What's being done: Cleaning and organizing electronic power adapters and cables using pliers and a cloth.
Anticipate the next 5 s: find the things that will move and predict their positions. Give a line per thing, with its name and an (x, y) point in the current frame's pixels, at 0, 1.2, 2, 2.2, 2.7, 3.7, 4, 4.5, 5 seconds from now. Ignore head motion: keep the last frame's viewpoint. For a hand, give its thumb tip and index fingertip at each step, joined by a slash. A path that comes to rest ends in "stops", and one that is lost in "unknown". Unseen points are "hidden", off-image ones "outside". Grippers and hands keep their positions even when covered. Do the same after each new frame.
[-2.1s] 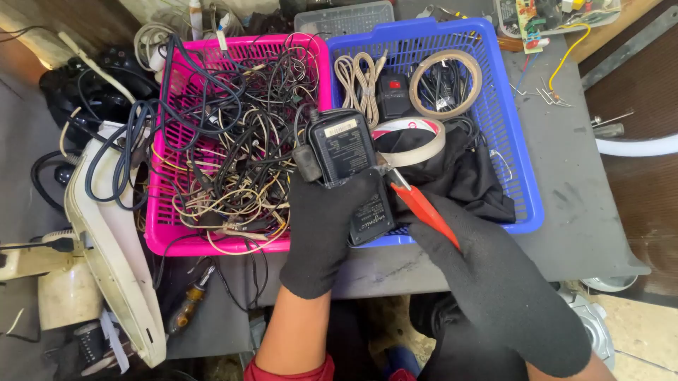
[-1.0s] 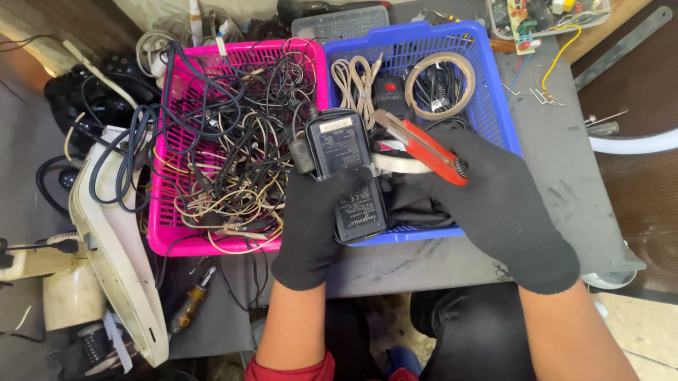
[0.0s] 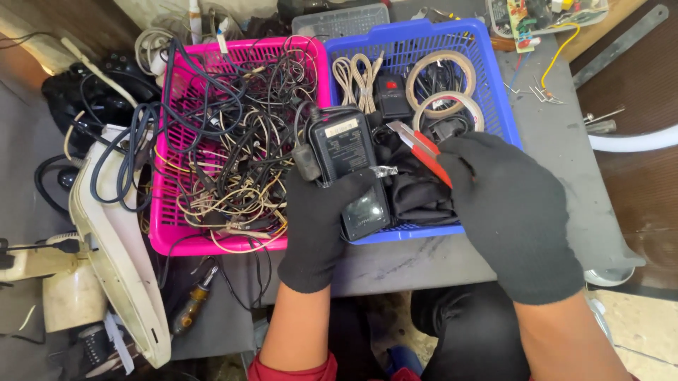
red utility knife: (424, 151) (406, 141) stops
left hand: (369, 176)/(359, 148) (371, 179)/(361, 148) (372, 179)/(369, 147) (375, 181)/(366, 141) (367, 182)/(357, 156) (369, 178)/(361, 152) (363, 175)/(359, 141) (348, 170)/(350, 149) (343, 171)/(344, 152)
right hand: (453, 161)/(442, 154) (398, 179)/(389, 178) (421, 157)/(400, 157) (405, 167)/(391, 169) (423, 157)/(409, 166) (402, 167)/(391, 169) (427, 152)/(408, 147) (390, 173)/(381, 176) (386, 171)/(381, 173)

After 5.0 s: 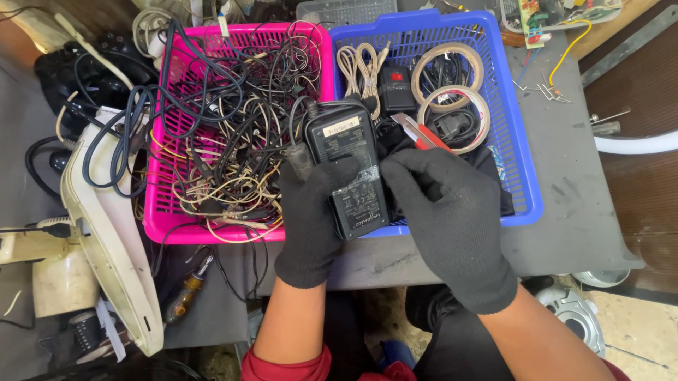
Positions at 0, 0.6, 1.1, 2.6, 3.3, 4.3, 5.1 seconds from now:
red utility knife: (424, 135) (424, 135) (424, 135) (432, 145) (583, 100) (541, 169) (541, 169)
left hand: (352, 165)/(353, 144) (349, 175)/(355, 139) (336, 178)/(378, 110) (338, 163)/(353, 152) (348, 164)/(379, 128) (337, 150)/(361, 139) (306, 132)/(348, 136)
right hand: (395, 166)/(390, 168) (389, 174)/(405, 122) (403, 162)/(393, 120) (427, 159)/(442, 146) (563, 112)/(585, 73) (560, 129)/(561, 109) (368, 191)/(390, 164)

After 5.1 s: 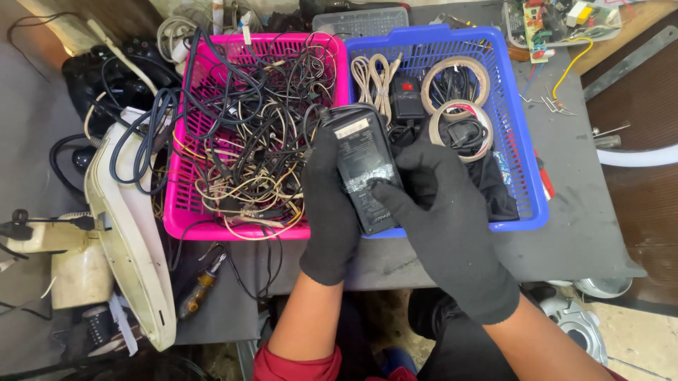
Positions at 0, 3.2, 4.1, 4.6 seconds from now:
black power adapter with wrapped cable: (367, 169) (413, 141) (405, 112) (397, 123)
right hand: (381, 192)/(402, 166) (422, 158)/(405, 118) (391, 133)/(386, 103) (395, 143)/(410, 102)

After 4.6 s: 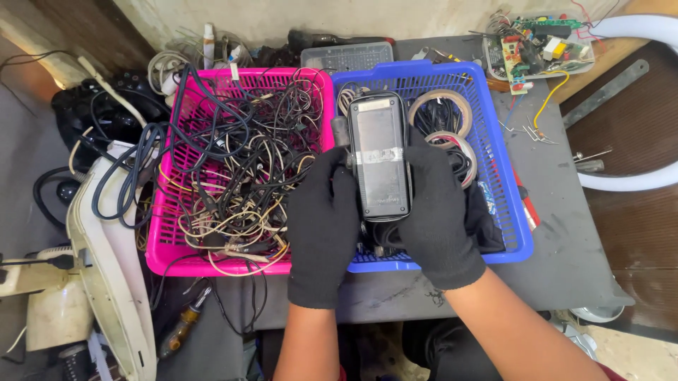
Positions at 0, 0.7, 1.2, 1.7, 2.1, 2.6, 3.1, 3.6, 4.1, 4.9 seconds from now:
black power adapter with wrapped cable: (380, 156) (364, 156) (367, 160) (354, 159) (351, 161) (358, 163) (339, 155) (333, 159) stops
left hand: (344, 168)/(347, 154) (360, 150)/(345, 146) (367, 153)/(351, 152) (353, 144)/(338, 150) (338, 142)/(346, 148) (330, 147)/(336, 134) (341, 149)/(303, 124) (327, 152)/(293, 124) (325, 154)/(294, 125) (323, 155)/(308, 129)
right hand: (379, 175)/(393, 135) (366, 150)/(358, 121) (366, 159)/(358, 137) (377, 166)/(372, 130) (378, 159)/(369, 115) (379, 168)/(383, 129) (360, 166)/(364, 125) (351, 177)/(360, 142) (345, 185)/(361, 150) (349, 196)/(359, 155)

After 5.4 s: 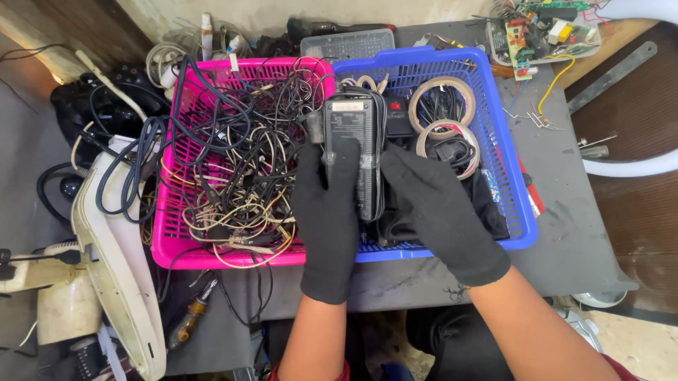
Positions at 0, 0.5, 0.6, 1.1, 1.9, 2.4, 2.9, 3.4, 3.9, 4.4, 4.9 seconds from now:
black power adapter with wrapped cable: (354, 157) (358, 159) (357, 160) (350, 160) (366, 158) (365, 156) (370, 161) (354, 163) (358, 166) stops
tape roll with brown core: (442, 107) (442, 107) (442, 107) (442, 107) (442, 107) (442, 107) (442, 107) (437, 109) (443, 101) (563, 171) (541, 204)
left hand: (348, 149)/(321, 134) (375, 166)/(301, 113) (370, 163)/(305, 113) (361, 159)/(302, 112) (392, 159)/(317, 110) (355, 163)/(306, 116) (380, 160)/(349, 127) (346, 155)/(336, 126) (352, 155)/(341, 126) stops
right hand: (378, 159)/(362, 138) (374, 162)/(369, 134) (374, 163)/(368, 133) (376, 165)/(368, 132) (379, 147)/(373, 126) (362, 156)/(368, 113) (394, 156)/(395, 117) (452, 111)/(464, 95) (461, 91)/(490, 95) (578, 174)/(598, 192) (558, 168)/(564, 179)

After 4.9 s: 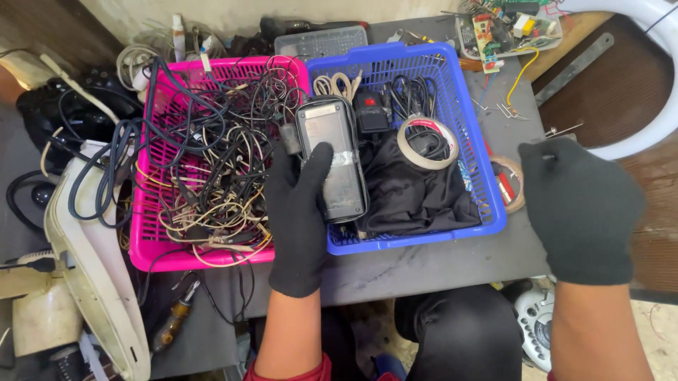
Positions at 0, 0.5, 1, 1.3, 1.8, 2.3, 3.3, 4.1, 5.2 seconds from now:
black power adapter with wrapped cable: (333, 159) (330, 155) (330, 157) (335, 156) (329, 152) (387, 120) (422, 92) (420, 89) (406, 101)
tape roll with white and red core: (427, 142) (425, 133) (508, 168) (508, 167) (511, 172) (511, 172) (511, 172) hidden hidden
left hand: (324, 148)/(315, 118) (321, 143)/(312, 115) (316, 146)/(310, 119) (320, 147)/(319, 127) (303, 140)/(309, 113) (281, 156)/(317, 115) (423, 213)/(417, 212) stops
right hand: (524, 152)/(531, 162) (428, 161)/(434, 153) (511, 187)/(512, 178) (521, 185)/(512, 171) (315, 164)/(327, 128) (367, 136)/(378, 88) (433, 112)/(437, 69) (402, 104)/(432, 90) (408, 132)/(400, 72)

